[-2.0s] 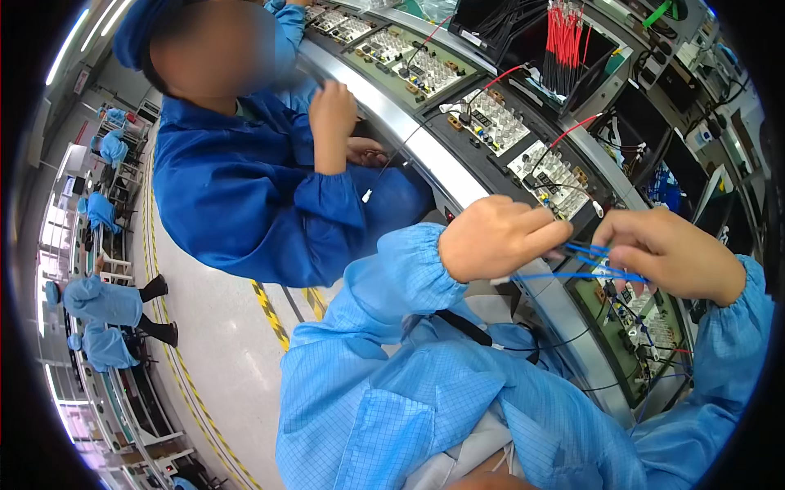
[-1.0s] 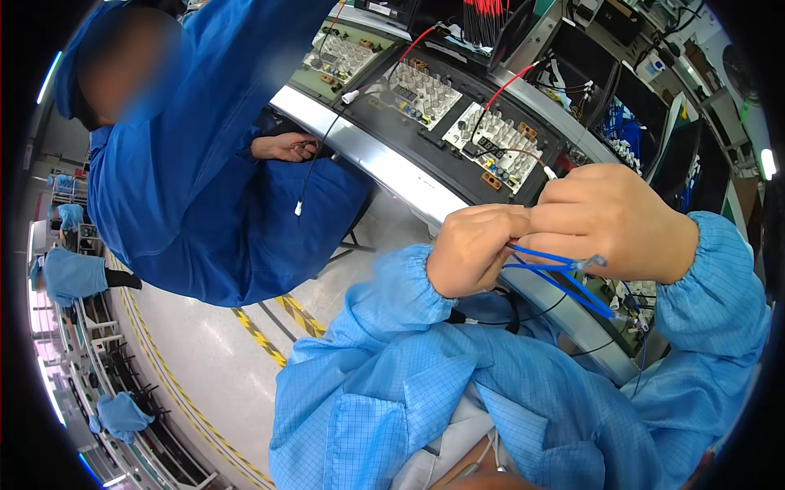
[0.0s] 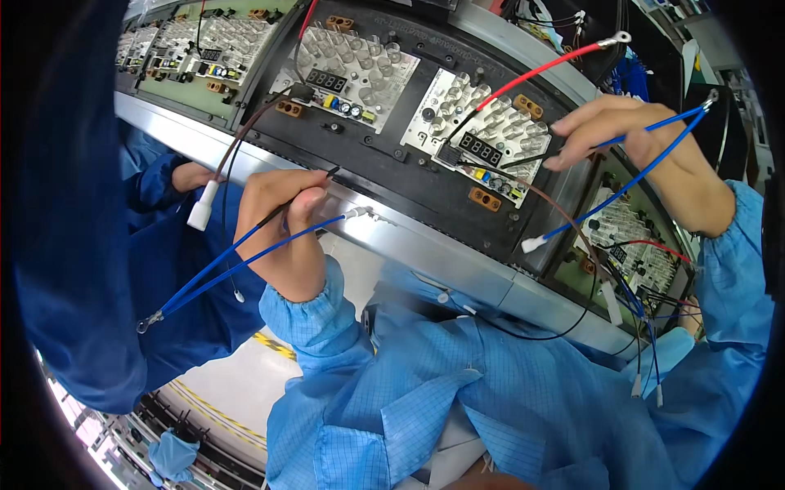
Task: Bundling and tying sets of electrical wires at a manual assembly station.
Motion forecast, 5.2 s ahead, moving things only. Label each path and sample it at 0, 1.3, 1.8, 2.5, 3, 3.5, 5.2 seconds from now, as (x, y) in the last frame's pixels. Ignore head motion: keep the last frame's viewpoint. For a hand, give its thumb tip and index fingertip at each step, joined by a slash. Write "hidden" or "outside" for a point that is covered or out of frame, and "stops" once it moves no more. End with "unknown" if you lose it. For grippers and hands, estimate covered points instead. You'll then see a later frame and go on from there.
forked blue wire with ring terminal: (227, 263) (229, 200) (240, 137) (261, 95) (278, 94) (253, 109) (230, 127)
forked blue wire with ring terminal: (650, 153) (569, 155) (572, 155) (563, 139) (566, 144) (531, 134) (570, 184)
left hand: (319, 181)/(312, 173) (299, 135)/(295, 123) (304, 113)/(299, 98) (310, 95)/(310, 88) (313, 93)/(311, 88) (308, 107)/(299, 85) unknown
right hand: (644, 128)/(575, 166) (534, 161)/(524, 160) (540, 154)/(530, 162) (528, 147)/(517, 150) (528, 153)/(520, 158) (507, 144)/(510, 148) (683, 130)/(688, 145)

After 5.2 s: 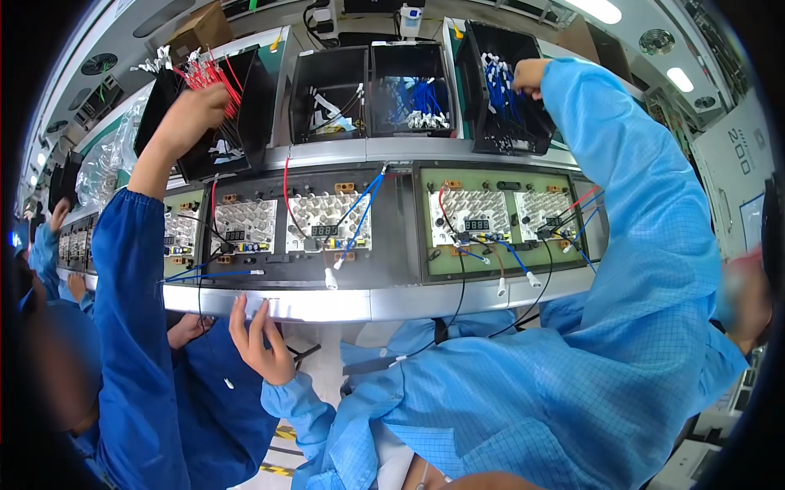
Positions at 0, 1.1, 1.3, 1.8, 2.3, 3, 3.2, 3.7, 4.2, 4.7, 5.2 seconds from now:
single blue wire with white connector: hidden (178, 288) (210, 310) (232, 339) (206, 273) (211, 245) (207, 239) (236, 236) (222, 223) (207, 250) (241, 252)
single blue wire with white connector: hidden (198, 290) (182, 201) (386, 56) (382, 86) (389, 89) (381, 90) (363, 102) (376, 157) (378, 188) (383, 200)
right hand: (508, 86)/(523, 92) (222, 303)/(241, 272) (215, 222)/(230, 217) (389, 78)/(386, 87) (396, 107)/(390, 111) (406, 103)/(404, 110) (399, 107)/(398, 114) (386, 123)/(381, 125) (359, 198)/(348, 198) (355, 217)/(341, 215) (356, 217)/(345, 213)

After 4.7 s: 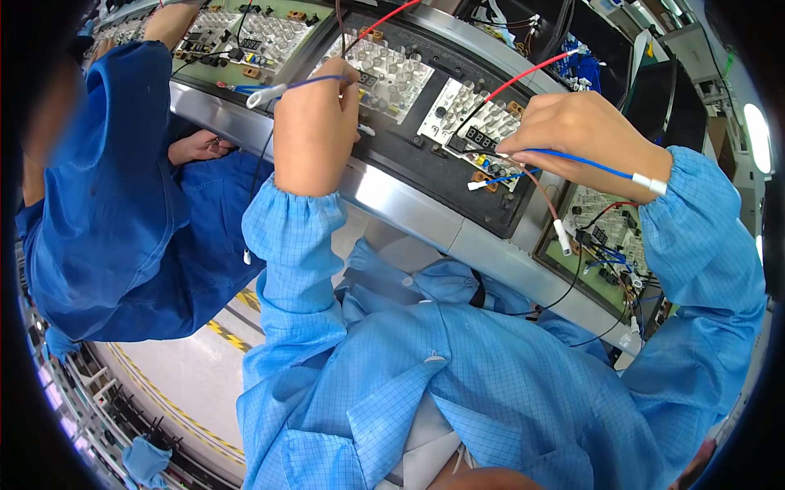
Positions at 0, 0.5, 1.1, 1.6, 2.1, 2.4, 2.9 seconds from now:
single blue wire with white connector: (307, 82) (363, 110) stops
single blue wire with white connector: (583, 160) (565, 166) (551, 182) (484, 265) stops
left hand: (356, 88)/(354, 83) (335, 134)/(324, 120) (412, 177)/(403, 184) (395, 190)/(382, 202) (297, 154)/(272, 119) (290, 160)/(291, 135) unknown
right hand: (527, 161)/(513, 147) (518, 158)/(508, 146) (529, 166)/(517, 155) (595, 123)/(578, 117) (649, 33)/(640, 33) (574, 3)/(570, 0) (638, 3)/(626, 0)

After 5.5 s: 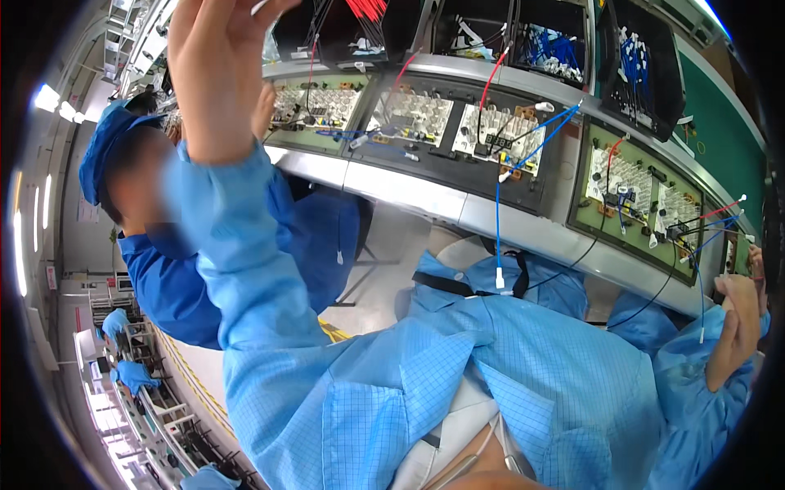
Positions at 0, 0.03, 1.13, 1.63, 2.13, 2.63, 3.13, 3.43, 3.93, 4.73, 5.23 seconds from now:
black wire with white connector: (286, 18) (286, 18) (408, 174) (427, 178) (404, 203) stops
left hand: outside outside (468, 140)/(465, 137) (470, 137)/(469, 136) (449, 177)/(443, 143) (427, 229)/(434, 213) (426, 197)/(421, 204) (421, 190)/(416, 197) (415, 190)/(418, 197) (442, 191)/(444, 185) (451, 216)/(455, 200)
right hand: (731, 314)/(731, 284) (726, 318)/(725, 286) (721, 315)/(719, 281) (725, 304)/(721, 270) (714, 319)/(714, 285) (601, 377)/(567, 347) (569, 263)/(572, 270) (576, 247)/(581, 248) (573, 265)/(576, 257) (602, 252)/(597, 243) (605, 245)/(603, 239)

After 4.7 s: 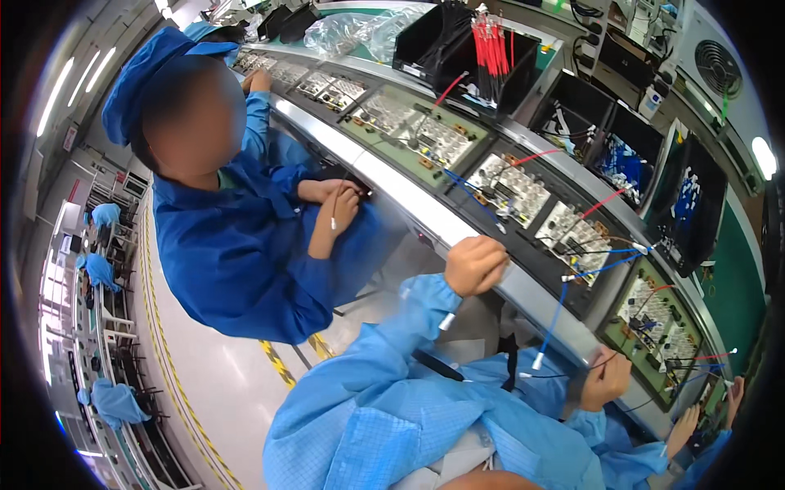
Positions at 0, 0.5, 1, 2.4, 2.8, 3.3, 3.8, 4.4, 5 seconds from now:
left hand: (502, 263)/(506, 259) (497, 287)/(509, 275) (457, 307)/(479, 295) (474, 333)/(486, 331) (408, 289)/(413, 289) (424, 195)/(432, 188) (432, 212)/(442, 208) (428, 211)/(434, 208) (422, 211)/(427, 207)
right hand: (605, 358)/(604, 350) (610, 353)/(609, 348) (598, 345)/(596, 338) (569, 419)/(578, 410) (587, 414)/(597, 403) (582, 326)/(594, 295) (583, 307)/(612, 278) (597, 316)/(613, 294) (608, 283)/(592, 279)

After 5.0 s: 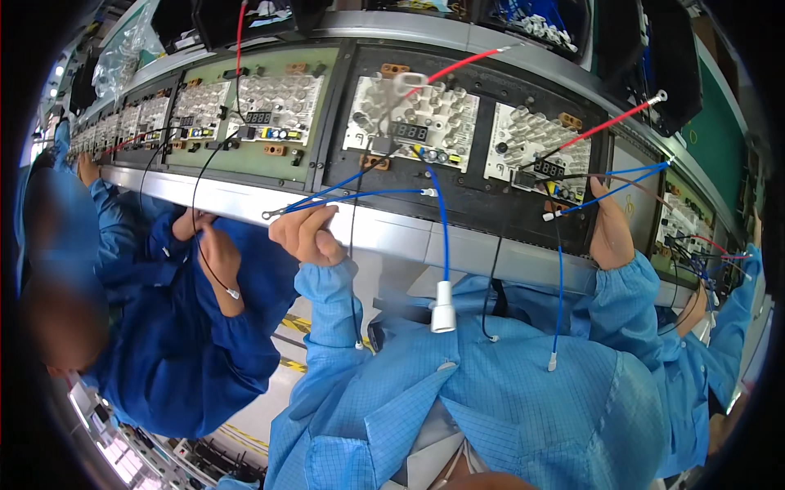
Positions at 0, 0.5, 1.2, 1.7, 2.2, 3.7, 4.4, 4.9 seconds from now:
black tray with two circuit boards: (481, 141) (483, 146) (509, 134) (509, 148) (523, 146) (523, 146) hidden hidden
left hand: (326, 230)/(328, 206) (299, 221)/(303, 196) (400, 181)/(371, 156) (413, 184)/(387, 148) (425, 184)/(411, 152) (435, 302)/(433, 257) (481, 274)/(493, 261) (485, 280)/(499, 262)
right hand: (598, 179)/(573, 173) (591, 177)/(574, 171) (628, 195)/(627, 171) (651, 260)/(669, 229) (721, 323)/(749, 290) outside outside (372, 9)/(372, 1)

